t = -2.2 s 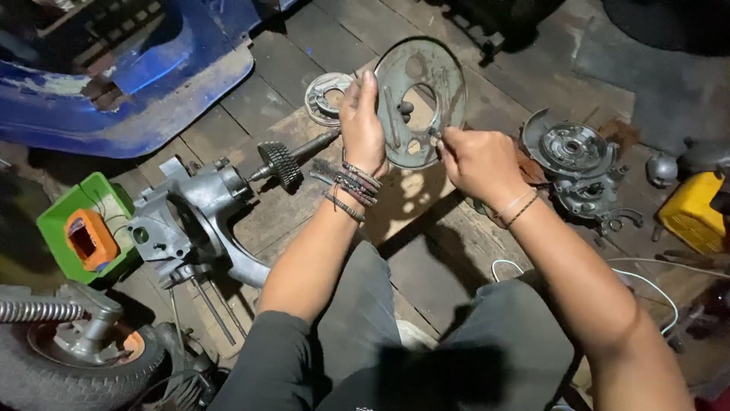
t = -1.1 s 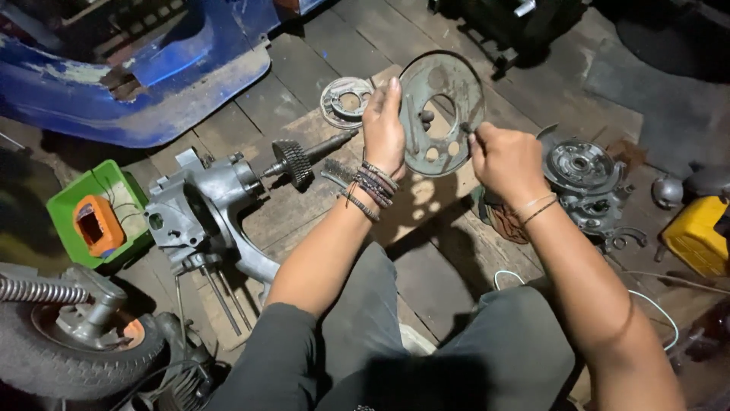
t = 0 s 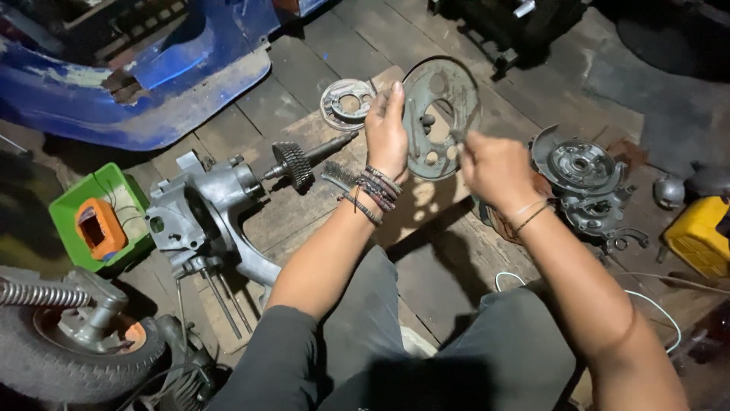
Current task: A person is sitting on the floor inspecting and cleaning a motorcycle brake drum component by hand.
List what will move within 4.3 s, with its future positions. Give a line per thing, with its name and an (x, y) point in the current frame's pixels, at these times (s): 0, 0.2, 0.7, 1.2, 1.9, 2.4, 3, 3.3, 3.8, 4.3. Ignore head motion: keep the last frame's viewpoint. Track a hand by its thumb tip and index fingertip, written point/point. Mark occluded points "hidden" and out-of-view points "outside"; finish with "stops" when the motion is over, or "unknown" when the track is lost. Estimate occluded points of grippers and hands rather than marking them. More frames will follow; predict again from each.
small dark scraping tool: (459, 137) (466, 131) (465, 126) (463, 128) (446, 151) (448, 141) (461, 129) (460, 138) (466, 136) (464, 132)
right hand: (468, 155)/(474, 157) (475, 146)/(483, 150) (475, 135)/(486, 144) (474, 134)/(482, 144) (458, 164)/(463, 163) (460, 149)/(470, 154) (470, 146)/(480, 148) (471, 151)/(478, 154) stops

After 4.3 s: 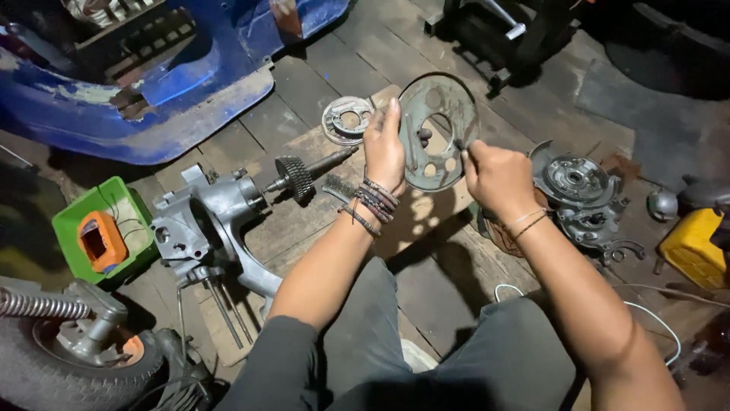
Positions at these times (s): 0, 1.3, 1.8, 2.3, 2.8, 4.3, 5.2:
small dark scraping tool: (461, 146) (463, 138) (453, 148) (451, 156) (443, 166) (464, 143) (454, 158)
left hand: (382, 99)/(392, 111) (391, 96)/(402, 104) (392, 99)/(401, 109) (404, 102)/(409, 104) (396, 104)/(404, 113) (388, 98)/(396, 107) (397, 98)/(404, 109)
right hand: (472, 162)/(478, 163) (472, 151)/(480, 158) (468, 163)/(474, 166) (462, 170)/(472, 171) (453, 178)/(462, 178) (473, 153)/(481, 162) (467, 174)/(469, 171)

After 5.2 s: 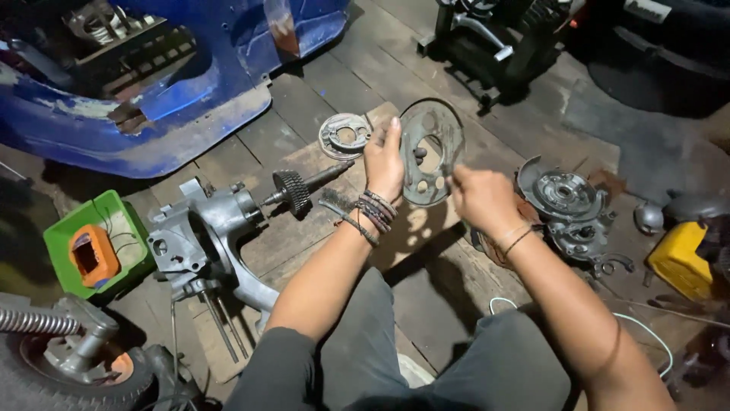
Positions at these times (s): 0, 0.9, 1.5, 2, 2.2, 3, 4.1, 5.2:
round gray metal brake backing plate: (429, 152) (428, 153) (431, 154) (430, 154) (432, 152) (439, 154) (460, 147) (474, 136)
small dark scraping tool: (447, 172) (437, 177) (442, 173) (444, 170) (444, 171) (447, 171) (440, 169) (513, 146)
left hand: (391, 115)/(398, 125) (390, 119)/(397, 128) (397, 119)/(405, 129) (393, 120)/(400, 131) (400, 118)/(406, 126) (402, 124)/(413, 124) (422, 137)/(427, 147) (475, 182)/(475, 153)
right hand: (459, 187)/(461, 185) (447, 191)/(452, 188) (452, 185)/(456, 183) (454, 186)/(459, 184) (452, 188)/(459, 187) (455, 182)/(465, 185) (445, 181)/(453, 187) (519, 144)/(504, 138)

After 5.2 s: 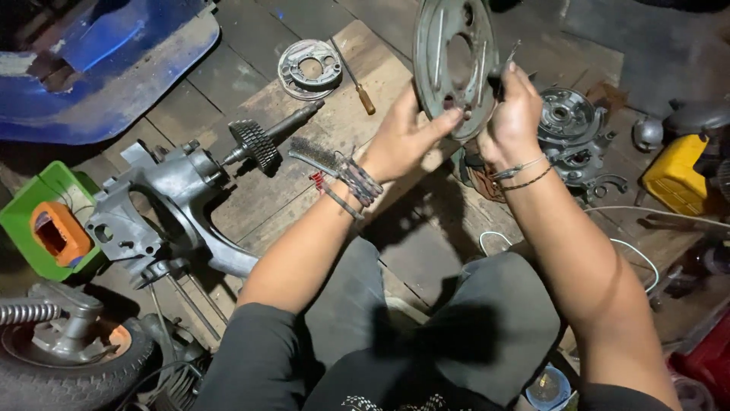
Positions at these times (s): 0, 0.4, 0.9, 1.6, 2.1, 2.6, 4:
round gray metal brake backing plate: (456, 63) (431, 57) (451, 64) (441, 69) (433, 67) (428, 74) (436, 79)
small dark scraping tool: (503, 72) (464, 73) (439, 101) (477, 80) (456, 84) (429, 103) (434, 105)
left hand: (457, 120)/(456, 84) (391, 68)/(400, 83) (415, 79)/(412, 79) (399, 63)/(400, 83) (396, 61)/(399, 78) (405, 70)/(400, 85) (413, 78)/(409, 86)
right hand: (510, 69)/(493, 63) (473, 84)/(481, 84) (446, 109)/(455, 117) (483, 89)/(492, 97) (464, 88)/(475, 90) (435, 121)/(445, 117) (440, 121)/(450, 118)

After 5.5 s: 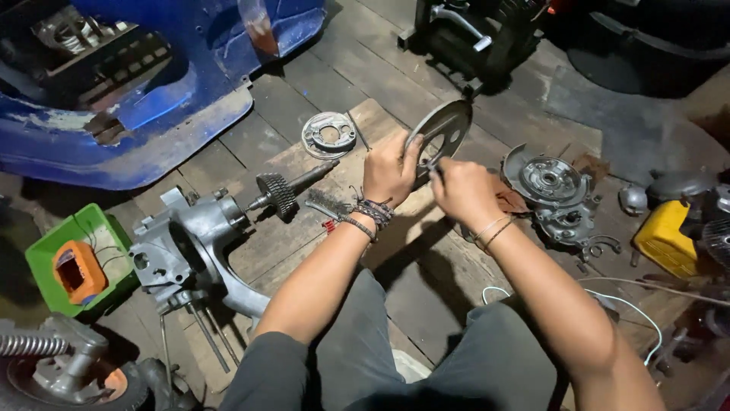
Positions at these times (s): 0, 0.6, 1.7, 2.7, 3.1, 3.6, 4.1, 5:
small dark scraping tool: (432, 166) (477, 143) (445, 141) (430, 165) (443, 148) (438, 153) (433, 169) (472, 150)
left hand: (421, 139)/(412, 153) (401, 125)/(402, 146) (407, 135)/(405, 151) (409, 138)/(404, 151) (414, 138)/(410, 149) (410, 137)/(406, 150) (412, 139)/(407, 156) (406, 127)/(407, 149)
right hand: (437, 178)/(445, 179) (473, 149)/(480, 151) (450, 151)/(461, 154) (432, 175)/(440, 176) (449, 158)/(459, 160) (448, 166)/(456, 168) (437, 181)/(446, 179) (476, 142)/(469, 146)

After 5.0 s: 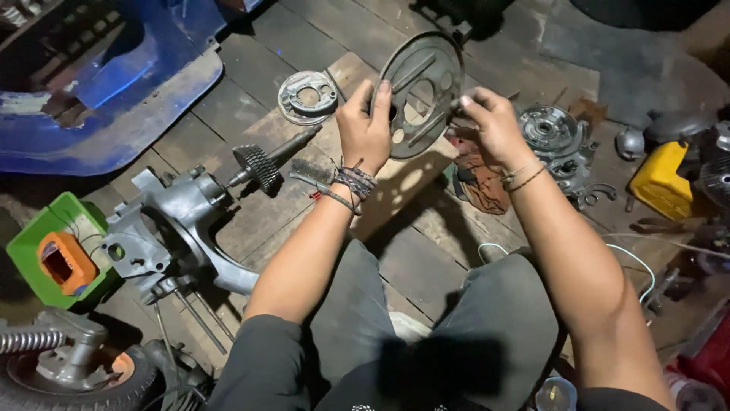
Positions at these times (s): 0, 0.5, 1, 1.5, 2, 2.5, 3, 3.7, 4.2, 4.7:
round gray metal brake backing plate: (420, 95) (407, 83) (416, 92) (412, 93) (413, 102) (411, 102) (414, 101) (412, 111) (397, 91) (414, 95)
small dark scraping tool: (459, 105) (446, 106) (426, 111) (411, 120) (422, 119) (424, 120) (432, 116) (451, 115) (453, 101) (429, 109)
left hand: (382, 83)/(385, 108) (376, 87)/(390, 70) (399, 93)/(411, 90) (395, 94)/(403, 108) (399, 105)/(408, 94) (401, 106)/(408, 96) (402, 107)/(407, 99) (369, 95)/(381, 86) (371, 87)/(376, 75) (397, 104)/(396, 99)
right hand: (462, 96)/(455, 101) (444, 106)/(444, 113) (433, 124)/(443, 125) (417, 137)/(427, 136) (429, 132)/(433, 132) (429, 127)/(434, 130) (437, 126)/(444, 122) (457, 101)/(448, 101) (443, 105)/(448, 104) (430, 119)/(442, 119)

